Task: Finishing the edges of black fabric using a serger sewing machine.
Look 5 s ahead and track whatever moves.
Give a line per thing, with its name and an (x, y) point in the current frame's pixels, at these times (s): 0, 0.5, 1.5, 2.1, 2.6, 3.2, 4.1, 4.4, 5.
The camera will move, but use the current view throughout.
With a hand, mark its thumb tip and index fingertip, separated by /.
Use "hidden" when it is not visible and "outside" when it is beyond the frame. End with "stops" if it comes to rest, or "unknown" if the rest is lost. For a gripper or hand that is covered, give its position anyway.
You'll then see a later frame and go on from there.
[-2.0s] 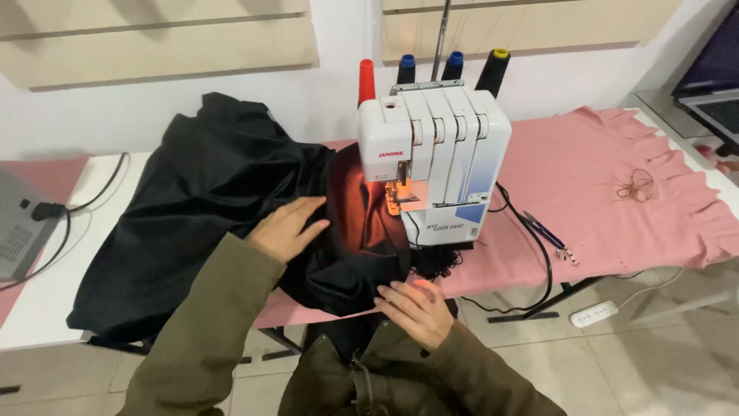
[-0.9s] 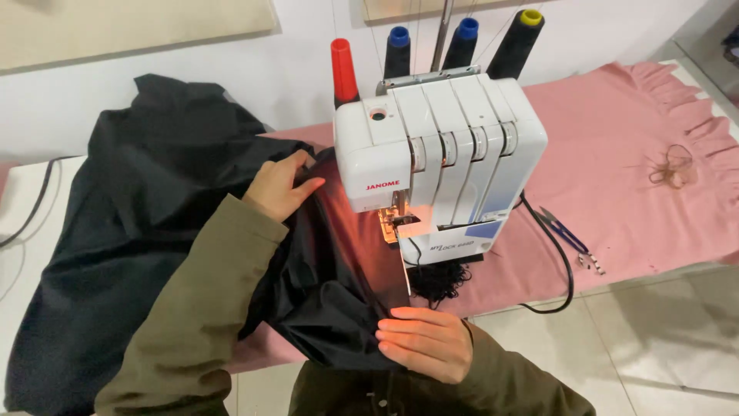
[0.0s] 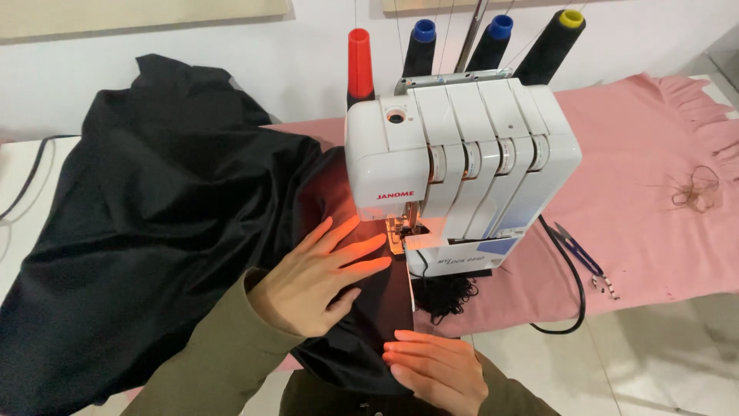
large black fabric: (196, 237) (217, 216) (225, 208) stops
left hand: (353, 297)/(387, 262) (353, 288)/(382, 243) (351, 267)/(381, 222) (351, 260)/(380, 217) (350, 249)/(373, 210) (350, 237)/(367, 206) (349, 226)/(362, 200) (347, 222)/(360, 195) (342, 217)/(357, 186)
right hand: (396, 379)/(400, 359) (391, 349)/(401, 356) (403, 340)/(405, 325) (404, 331)/(399, 313) (402, 315)/(400, 303) (401, 310)/(396, 298) (405, 312)/(400, 297) (405, 306)/(400, 294) (412, 299)/(402, 283)

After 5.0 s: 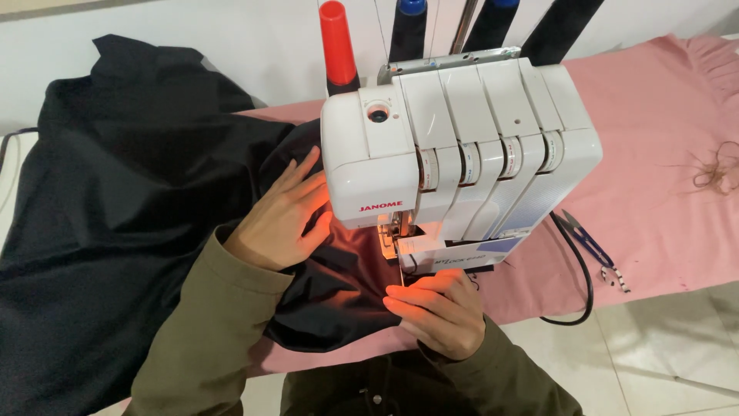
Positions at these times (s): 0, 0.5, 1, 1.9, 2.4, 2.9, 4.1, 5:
large black fabric: (188, 225) (187, 228) (158, 263) (48, 378) (157, 349) (189, 305) (206, 274) (212, 269)
left hand: (326, 219)/(341, 183) (325, 212)/(340, 174) (307, 365)/(292, 360) outside outside (325, 347)/(350, 327) (361, 331)/(392, 296) (352, 324)/(388, 288)
right hand: (404, 310)/(391, 296) (401, 305)/(392, 287) (350, 349)/(332, 336) (345, 359)/(365, 321) (417, 408)/(400, 409) outside/(399, 408) (413, 390)/(425, 397) (417, 408)/outside

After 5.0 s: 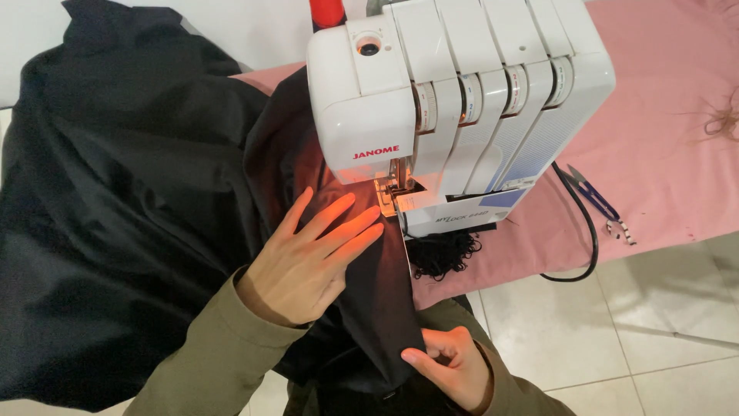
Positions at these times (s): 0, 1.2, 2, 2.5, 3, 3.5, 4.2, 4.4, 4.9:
left hand: (339, 267)/(375, 227) (332, 264)/(369, 221) (330, 247)/(370, 200) (327, 244)/(365, 195) (327, 233)/(365, 183) (328, 216)/(360, 172) (327, 200)/(353, 167) (327, 196)/(350, 167) (327, 184)/(343, 158)
right hand: (410, 355)/(429, 367) (407, 360)/(410, 371) (410, 362)/(424, 377) (413, 362)/(427, 378) (413, 359)/(424, 375) (413, 355)/(430, 372) (416, 350)/(408, 355) stops

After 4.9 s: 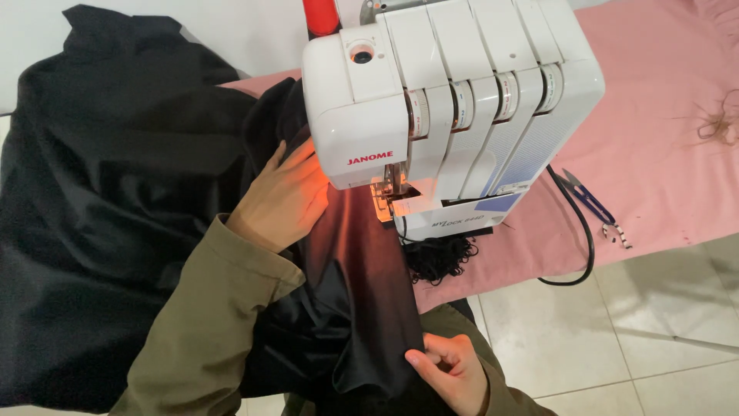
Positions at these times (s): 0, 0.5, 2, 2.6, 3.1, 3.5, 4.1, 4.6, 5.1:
large black fabric: (185, 208) (184, 209) (191, 228) (198, 230) (200, 225) (201, 223) (201, 223) (202, 218) (199, 216)
left hand: (323, 191)/(338, 164) (320, 185)/(335, 159) (316, 252)/(333, 209) (367, 282)/(379, 248) (365, 276)/(377, 246) (360, 273)/(374, 233) (349, 261)/(369, 223) (342, 248)/(365, 205) (336, 238)/(360, 194)
right hand: (413, 354)/(402, 355) (411, 359)/(411, 368) (410, 373)/(413, 375) (406, 377)/(407, 376) (403, 374)/(431, 378) (406, 371)/(418, 377) (407, 372)/(428, 381) (404, 369)/(424, 376) (406, 365)/(418, 375)

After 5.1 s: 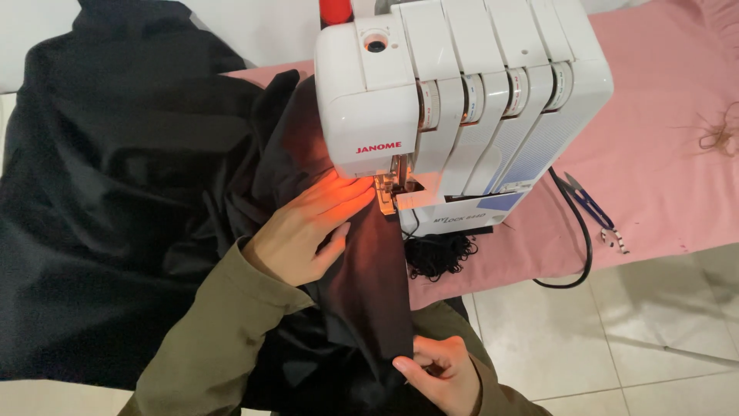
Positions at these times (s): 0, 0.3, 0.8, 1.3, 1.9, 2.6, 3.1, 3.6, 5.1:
left hand: (341, 231)/(367, 187) (340, 226)/(366, 185) (337, 216)/(368, 177) (339, 204)/(361, 172) (337, 196)/(352, 172) (332, 181)/(348, 164) (331, 174)/(346, 156) (332, 167)/(348, 144) (321, 146)/(338, 107)
right hand: (402, 362)/(414, 372) (401, 364)/(404, 370) (402, 362)/(405, 369) (403, 361)/(403, 366) (404, 358)/(407, 362) (401, 354)/(421, 363) (402, 350)/(417, 357) (402, 342)/(415, 349) (402, 321)/(406, 321)

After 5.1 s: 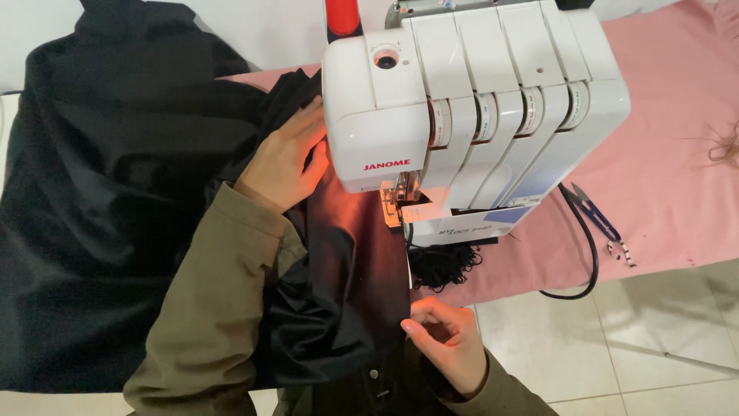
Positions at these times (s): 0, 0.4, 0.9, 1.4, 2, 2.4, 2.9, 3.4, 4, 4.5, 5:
large black fabric: (196, 196) (195, 197) (190, 214) (209, 239) (192, 228) (183, 233) (190, 219) stops
left hand: (325, 151)/(342, 111) (322, 148)/(338, 105) (286, 306)/(254, 235) (62, 182)/(44, 168) (210, 340)/(212, 268) (368, 295)/(388, 246) (363, 287)/(385, 240) (357, 274)/(383, 229) (355, 260)/(381, 215) (353, 247)/(381, 205) (355, 235)/(376, 196)
right hand: (407, 327)/(411, 327) (407, 319)/(411, 320) (349, 378)/(342, 358) outside (388, 410)/(394, 385) (404, 373)/(432, 386) (409, 369)/(435, 383) (410, 369)/(440, 383) (411, 367)/(443, 381) stops

